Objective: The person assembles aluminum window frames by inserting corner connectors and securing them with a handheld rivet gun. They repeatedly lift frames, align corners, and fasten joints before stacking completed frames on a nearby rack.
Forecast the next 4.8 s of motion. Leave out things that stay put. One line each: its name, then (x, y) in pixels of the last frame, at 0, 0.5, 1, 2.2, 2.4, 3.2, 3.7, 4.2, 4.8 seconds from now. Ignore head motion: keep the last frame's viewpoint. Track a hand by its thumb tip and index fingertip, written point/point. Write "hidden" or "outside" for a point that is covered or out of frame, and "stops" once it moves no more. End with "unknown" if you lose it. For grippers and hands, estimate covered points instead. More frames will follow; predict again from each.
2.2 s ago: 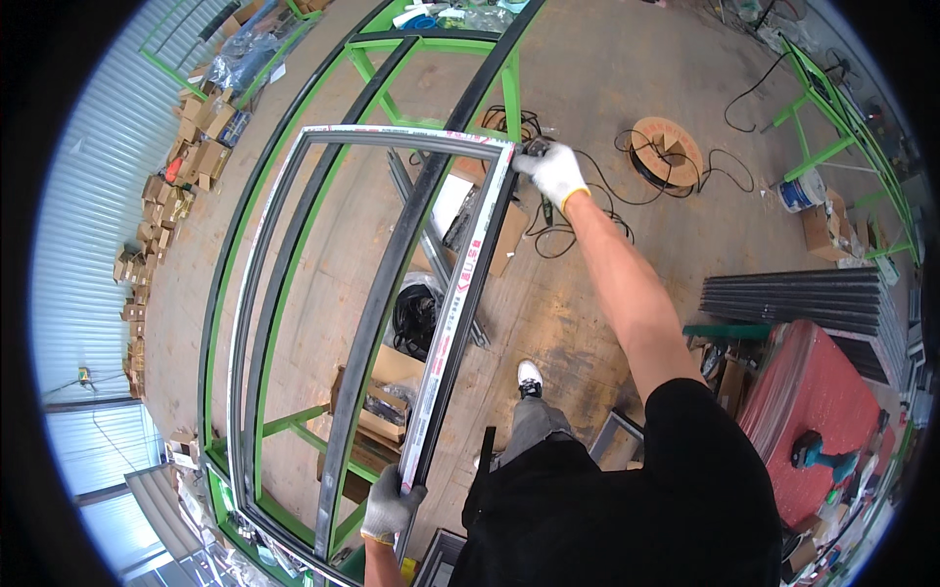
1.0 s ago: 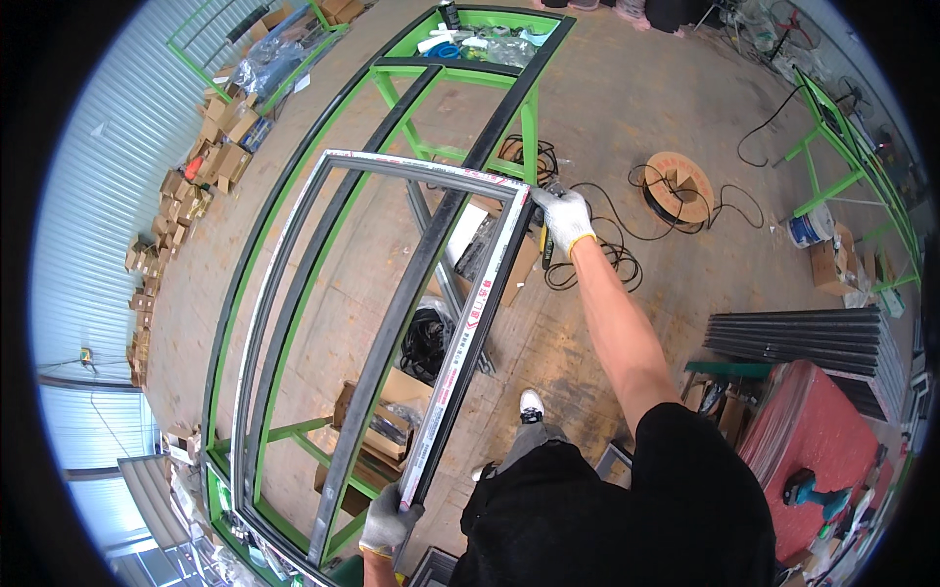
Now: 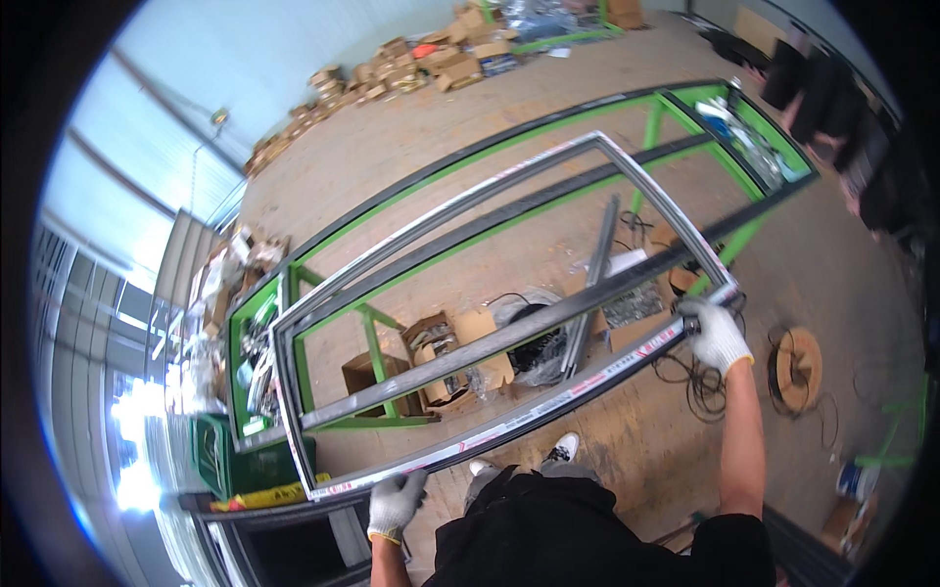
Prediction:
gray aluminum window frame: (492, 311) (487, 285) (507, 298) (503, 307) (495, 322) (479, 329) (481, 340) (469, 332) (469, 332)
yellow and black handled snips: (696, 335) (679, 399) (625, 475) hidden (788, 538) (558, 516) (528, 541) (509, 512) (473, 494)
black rubber seal strip: (566, 411) (575, 417) hidden (587, 551) (532, 580) (476, 485) (448, 488) stops
left hand: (423, 471)/(422, 484) (482, 405)/(501, 411) (495, 479)/(508, 477) (424, 465)/(438, 470) (426, 466)/(437, 470) (439, 466)/(454, 472) (437, 478)/(450, 472) (442, 492)/(453, 483) (435, 498)/(443, 482)
right hand: (698, 332)/(686, 304) (670, 411)/(677, 388) (601, 473)/(610, 452) unknown

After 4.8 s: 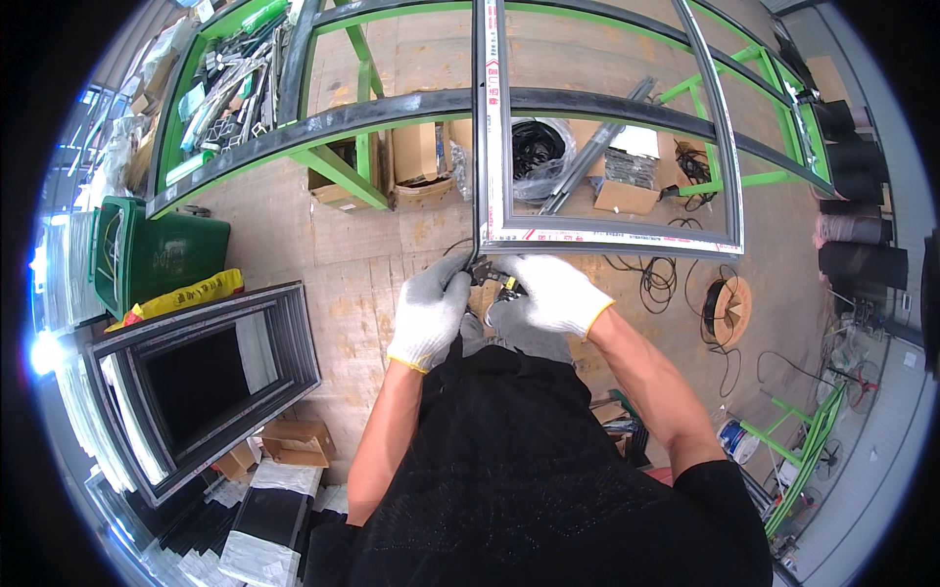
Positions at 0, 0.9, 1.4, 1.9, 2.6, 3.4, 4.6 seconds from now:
gray aluminum window frame: (602, 95) (602, 95) (602, 95) (597, 83) (600, 82) (596, 84) (596, 46)
yellow and black handled snips: (504, 280) (528, 275) (459, 223) (451, 232) (458, 242) (455, 197) (588, 200)
black rubber seal strip: (473, 261) (480, 270) (484, 261) (487, 249) (491, 245) (481, 223) (502, 271)
left hand: (460, 276)/(467, 258) (473, 280)/(475, 271) (502, 276)/(500, 274) (496, 254)/(498, 253) (494, 245)/(503, 248) (474, 235)/(471, 231) (484, 266)/(479, 258)
right hand: (520, 295)/(501, 267) (535, 303)/(521, 270) (470, 219)/(450, 221) (481, 234)/(459, 230) (481, 228)/(463, 222) (480, 187)/(461, 178) (577, 225)/(557, 211)

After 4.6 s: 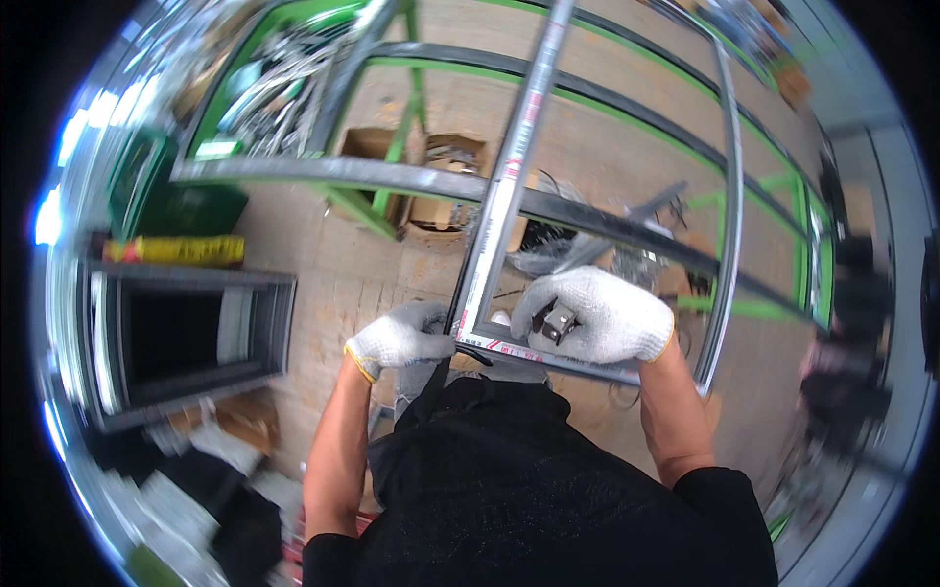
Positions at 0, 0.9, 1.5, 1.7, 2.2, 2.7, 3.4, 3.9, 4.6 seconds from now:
gray aluminum window frame: (617, 169) (629, 226) (618, 222) (615, 216) (614, 212) (613, 200) (594, 151) (573, 132) (592, 138)
yellow and black handled snips: (557, 323) (472, 368) (620, 401) (650, 408) (644, 400) (628, 409) (461, 413) (487, 380) (628, 256)
black rubber seal strip: (467, 352) (478, 349) (541, 354) (557, 358) (558, 355) (540, 366) (440, 332) (428, 331) (422, 301)
left hand: (452, 344)/(451, 333) (456, 343)/(458, 343) (401, 309)/(401, 307) (398, 309)/(395, 305) (398, 306)/(397, 305) (399, 321)/(394, 319) (407, 272)/(422, 275) (399, 283)/(411, 287) (376, 283)/(388, 298)
right hand: (539, 344)/(524, 326) (462, 345)/(466, 343) (634, 375)/(638, 374) (675, 385)/(668, 389) (675, 383)/(668, 385) (655, 393)/(657, 388) (439, 404)/(448, 398) (466, 373)/(477, 367) (614, 252)/(618, 234)

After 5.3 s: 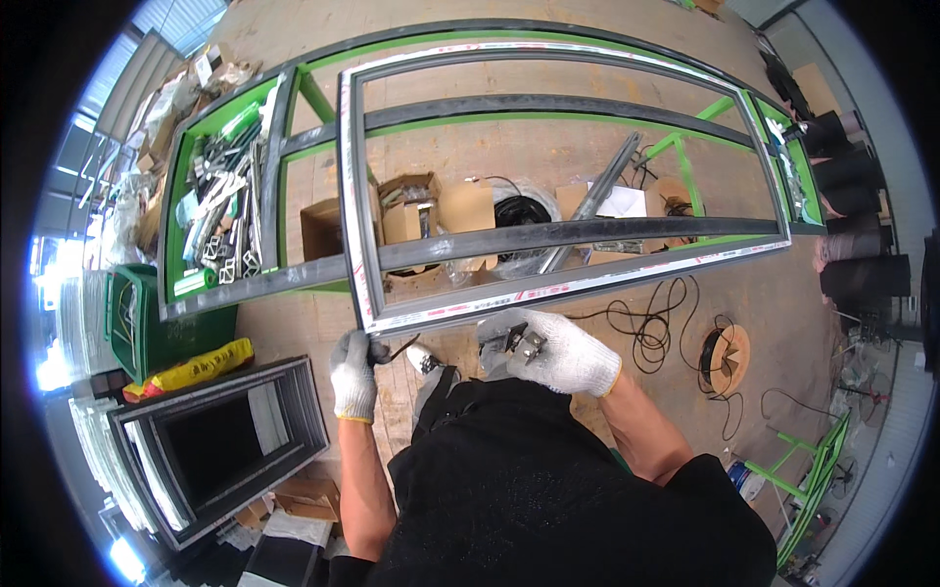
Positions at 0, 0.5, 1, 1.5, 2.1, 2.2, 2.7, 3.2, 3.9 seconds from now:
gray aluminum window frame: (558, 169) (523, 160) (523, 160) (523, 160) (523, 160) (523, 160) (523, 160) (523, 160) (496, 173)
yellow and black handled snips: (524, 343) (489, 369) (424, 353) (422, 353) (421, 355) (421, 358) (430, 372) (348, 308) (361, 316)
black rubber seal strip: (399, 349) (405, 358) (389, 350) (387, 345) (389, 345) (388, 347) (394, 347) (398, 335) (391, 322)
left hand: (358, 330)/(373, 343) (390, 359)/(399, 349) (380, 364)/(385, 349) (378, 362)/(382, 348) (375, 360)/(379, 346) (376, 357)/(383, 343) (386, 362)/(389, 350) (413, 355)/(414, 350) (401, 325)/(408, 325)
right hand: (511, 362)/(494, 330) (488, 405)/(473, 369) (433, 372)/(429, 345) (430, 371)/(424, 344) (434, 369)/(425, 348) (434, 370)/(425, 354) (450, 391)/(438, 374) (349, 319)/(337, 315) (375, 310)/(367, 300)

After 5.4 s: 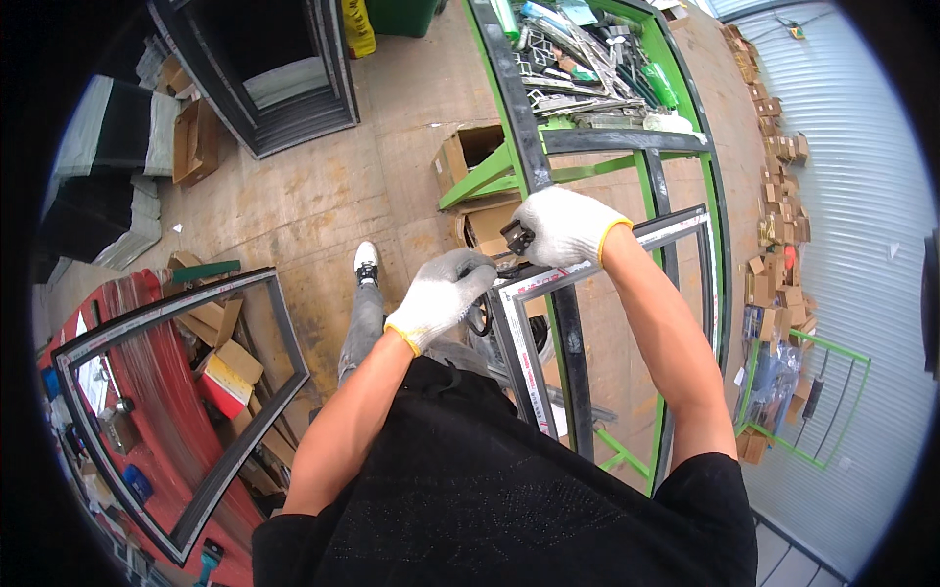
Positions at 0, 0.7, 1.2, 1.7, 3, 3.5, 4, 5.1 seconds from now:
gray aluminum window frame: (624, 352) (631, 347) (680, 377) (680, 377) (586, 415) (589, 401) (588, 391) (595, 443)
yellow and black handled snips: (519, 236) (512, 245) (573, 241) (515, 421) (472, 472) (446, 416) (429, 410) (502, 529)
black rubber seal strip: (491, 286) (492, 275) (467, 272) (465, 309) (443, 371) (453, 354) (478, 421) (501, 458)
left hand: (488, 273)/(485, 272) (501, 273)/(487, 274) (493, 249)/(476, 254) (473, 280)/(471, 284) (374, 199)/(380, 204) (389, 142)/(390, 149) (512, 145)/(538, 146) (468, 350)/(482, 337)
right hand: (529, 249)/(532, 235) (525, 263)/(530, 245) (560, 256)/(561, 234) (486, 403)/(496, 385) (502, 473)/(501, 472) (487, 423)/(490, 423) (472, 412)/(465, 408) (527, 536)/(522, 535)

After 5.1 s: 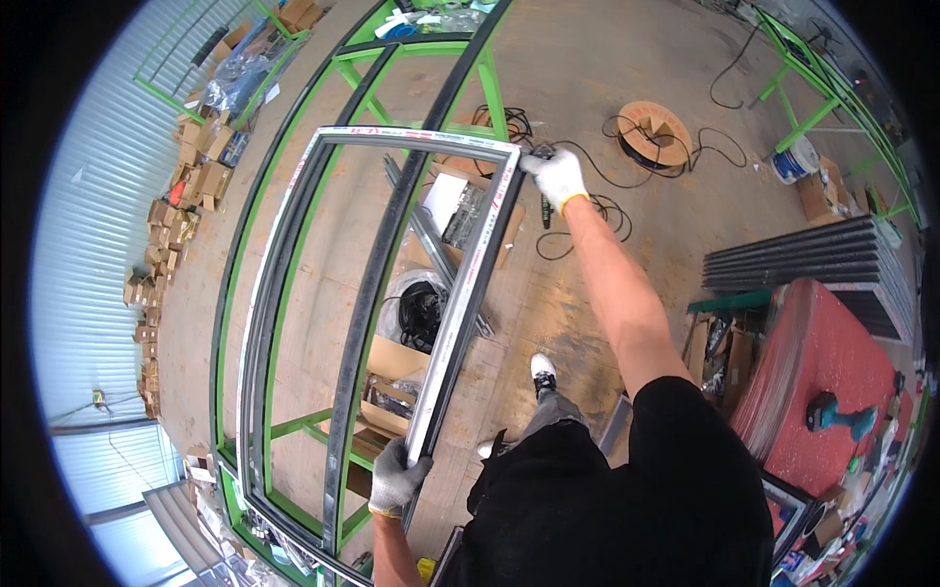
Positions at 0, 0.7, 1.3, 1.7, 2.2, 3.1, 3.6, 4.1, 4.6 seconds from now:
gray aluminum window frame: (355, 323) (358, 324) (357, 329) (371, 327) (343, 323) (334, 394) (349, 394) stops
yellow and black handled snips: (545, 191) (552, 191) (544, 205) (561, 214) (594, 333) (538, 429) (526, 454) (544, 466) (540, 460)
black rubber seal strip: (482, 293) (486, 296) (483, 305) (494, 348) (498, 357) (484, 479) (491, 494) (471, 501) (480, 502)
left hand: (428, 459)/(416, 451) (431, 461)/(417, 447) (434, 460)/(417, 449) (437, 508)/(451, 511) (407, 410)/(426, 405) (450, 509)/(461, 494) (478, 512)/(481, 509) (467, 512)/(479, 499) (485, 509)/(484, 497)
right hand: (522, 162)/(530, 160) (527, 154)/(532, 161) (520, 170)/(521, 174) (541, 176)/(540, 179) (575, 295)/(578, 300) (524, 448)/(522, 435) (521, 471)/(513, 456) (526, 475)/(520, 468) (558, 476)/(529, 457)

